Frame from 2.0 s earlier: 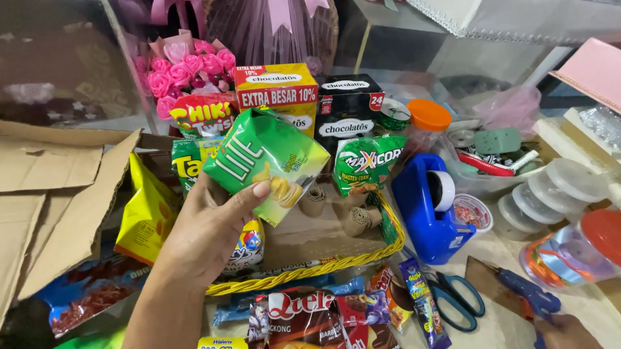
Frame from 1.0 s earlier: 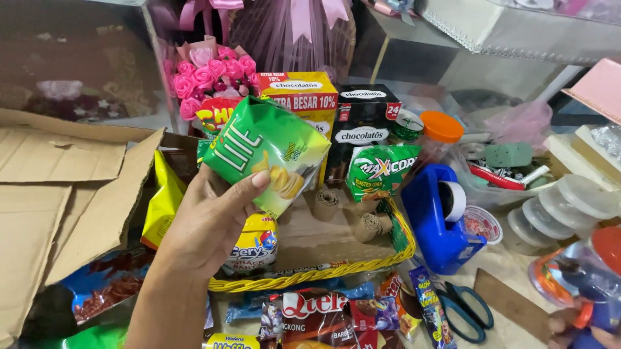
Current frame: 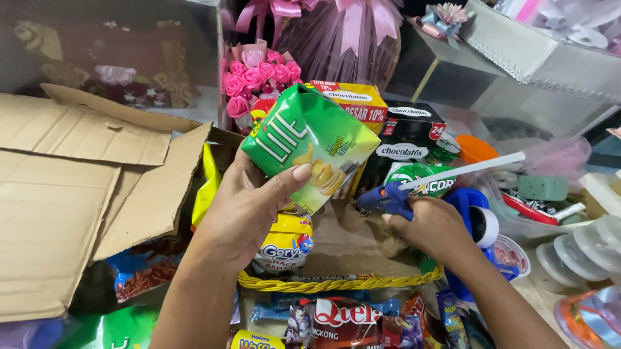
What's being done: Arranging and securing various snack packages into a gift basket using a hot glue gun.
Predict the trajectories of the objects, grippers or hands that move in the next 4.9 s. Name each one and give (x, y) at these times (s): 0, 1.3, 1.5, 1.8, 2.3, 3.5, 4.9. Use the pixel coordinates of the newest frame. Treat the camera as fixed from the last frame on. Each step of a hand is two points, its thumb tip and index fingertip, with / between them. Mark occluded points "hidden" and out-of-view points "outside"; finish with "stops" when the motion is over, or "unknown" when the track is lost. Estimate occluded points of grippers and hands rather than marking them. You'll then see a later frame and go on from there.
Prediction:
blue hot glue gun: (390, 199) (392, 197) (390, 197) (392, 196) (400, 203) (402, 206) (400, 209)
right hand: (389, 218)/(410, 225) (389, 215)/(412, 227) (388, 214)/(411, 226) (393, 212)/(415, 223) (400, 220)/(423, 229) (403, 224)/(427, 236) (402, 226)/(424, 238)

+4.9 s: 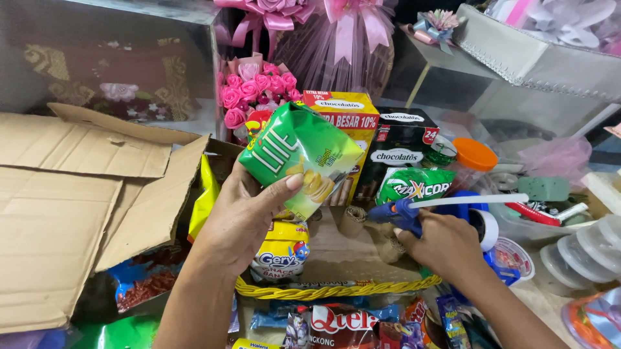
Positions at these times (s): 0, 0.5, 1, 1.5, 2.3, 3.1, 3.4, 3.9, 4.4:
folded green Chitato Lite chip bag: (301, 160) (300, 159) (300, 159) (301, 159) (302, 160) (322, 167) (338, 178) (351, 187) (359, 195)
blue hot glue gun: (398, 213) (390, 206) (384, 203) (381, 209) (399, 214) (448, 211) (494, 222) (503, 250) (484, 263)
left hand: (297, 178)/(284, 152) (296, 178)/(283, 151) (297, 179)/(283, 152) (297, 179)/(285, 151) (297, 180)/(284, 156) (298, 173)/(323, 170) (314, 178)/(339, 177) (342, 200)/(335, 184) (343, 198)/(344, 204)
right hand: (400, 230)/(423, 242) (389, 221)/(409, 229) (384, 220)/(406, 233) (384, 225)/(401, 232) (403, 230)/(424, 241) (432, 231)/(451, 244) (472, 243)/(472, 236) (477, 268)/(482, 251) (469, 280)/(488, 259)

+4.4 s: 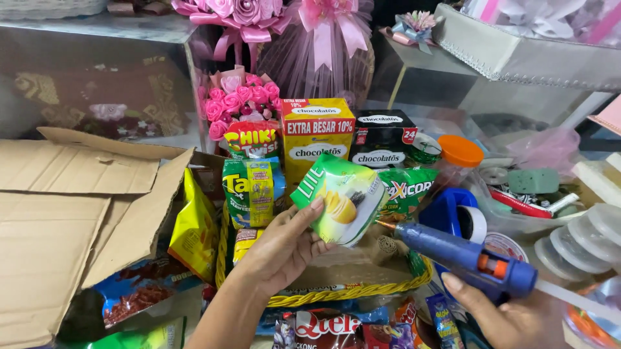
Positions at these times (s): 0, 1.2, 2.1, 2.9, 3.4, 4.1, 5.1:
folded green Chitato Lite chip bag: (340, 199) (344, 202) (343, 208) (343, 205) (341, 199) (352, 188) (355, 198)
blue hot glue gun: (468, 260) (463, 271) (578, 297) (565, 344) hidden hidden hidden
left hand: (322, 203)/(326, 209) (327, 205)/(338, 210) (326, 217)/(325, 208) (341, 222)/(312, 180) (344, 228)/(304, 166) (345, 214)/(327, 155) (336, 217)/(335, 168)
right hand: (453, 277)/(472, 255) (448, 285)/(476, 268) (559, 321)/(567, 335) outside (413, 212)/(406, 178) (407, 202)/(391, 172) (409, 203)/(393, 175)

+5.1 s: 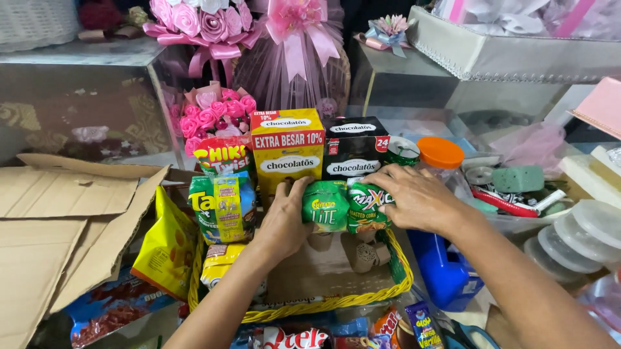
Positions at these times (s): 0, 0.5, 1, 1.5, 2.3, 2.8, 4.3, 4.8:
folded green Chitato Lite chip bag: (326, 207) (330, 208) (336, 205) (340, 205) (331, 205) (314, 211) stops
left hand: (311, 226)/(308, 177) (309, 222)/(315, 177) (338, 226)/(327, 180) (337, 226)/(329, 180) (333, 229)/(320, 174) (273, 325)/(252, 252) unknown
right hand: (380, 209)/(365, 181) (380, 208)/(365, 180) (381, 207)/(365, 182) (379, 207)/(363, 183) (378, 207)/(361, 177) (378, 211)/(361, 174) (326, 224)/(316, 202) (325, 222)/(317, 199)

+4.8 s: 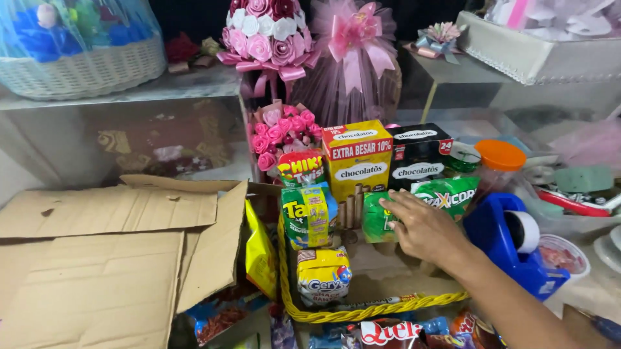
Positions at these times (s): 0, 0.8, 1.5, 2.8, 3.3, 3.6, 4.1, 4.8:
dark red Qtela chip bag: (390, 335) (390, 335) outside (363, 220) (371, 224) (370, 225) (377, 292) outside
right hand: (392, 225)/(382, 204) (387, 221)/(376, 196) (387, 222)/(376, 197) (391, 219)/(382, 203) (390, 219)/(381, 201) (390, 221)/(383, 202) (393, 225)/(381, 194) outside

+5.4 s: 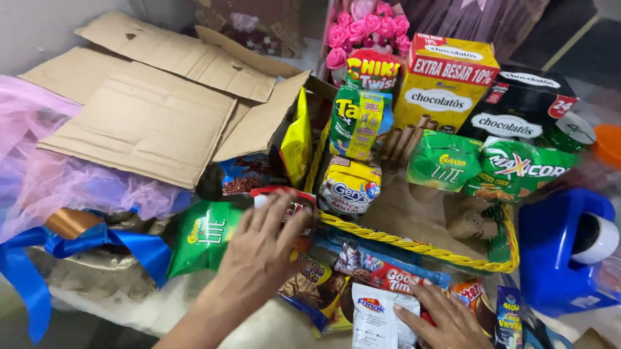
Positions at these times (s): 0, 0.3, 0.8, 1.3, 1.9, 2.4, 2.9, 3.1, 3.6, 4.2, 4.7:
yellow Waffle Deluxe packet: (309, 286) (316, 294) (325, 296) (298, 265) (292, 260) stops
white Enaak sachets: (384, 320) (384, 320) (384, 320) (402, 325) (511, 310) (468, 299) (468, 299) (468, 299) (423, 304) (388, 329) (388, 329)
orange Better biscuit packet: (340, 310) (340, 310) (340, 310) (340, 310) (353, 304) (371, 329) (377, 338) (357, 328) (316, 296) (319, 292) (339, 296)
left hand: (308, 268)/(306, 216) (298, 313)/(321, 267) (312, 330)/(328, 272) (292, 298)/(294, 252) (328, 323)/(342, 301) (350, 347)/(363, 326) outside/(347, 287) (339, 336)/(330, 280) (293, 318)/(299, 292) (302, 304)/(307, 283) (322, 302)/(327, 284)
right hand: outside/(396, 308) outside/(395, 304) (406, 344)/(395, 301) outside/(416, 319) (526, 334)/(528, 302) (514, 333)/(501, 302) outside/(399, 328) (452, 332)/(445, 312) (434, 328)/(452, 293) (464, 323)/(463, 291) (461, 309)/(464, 280)

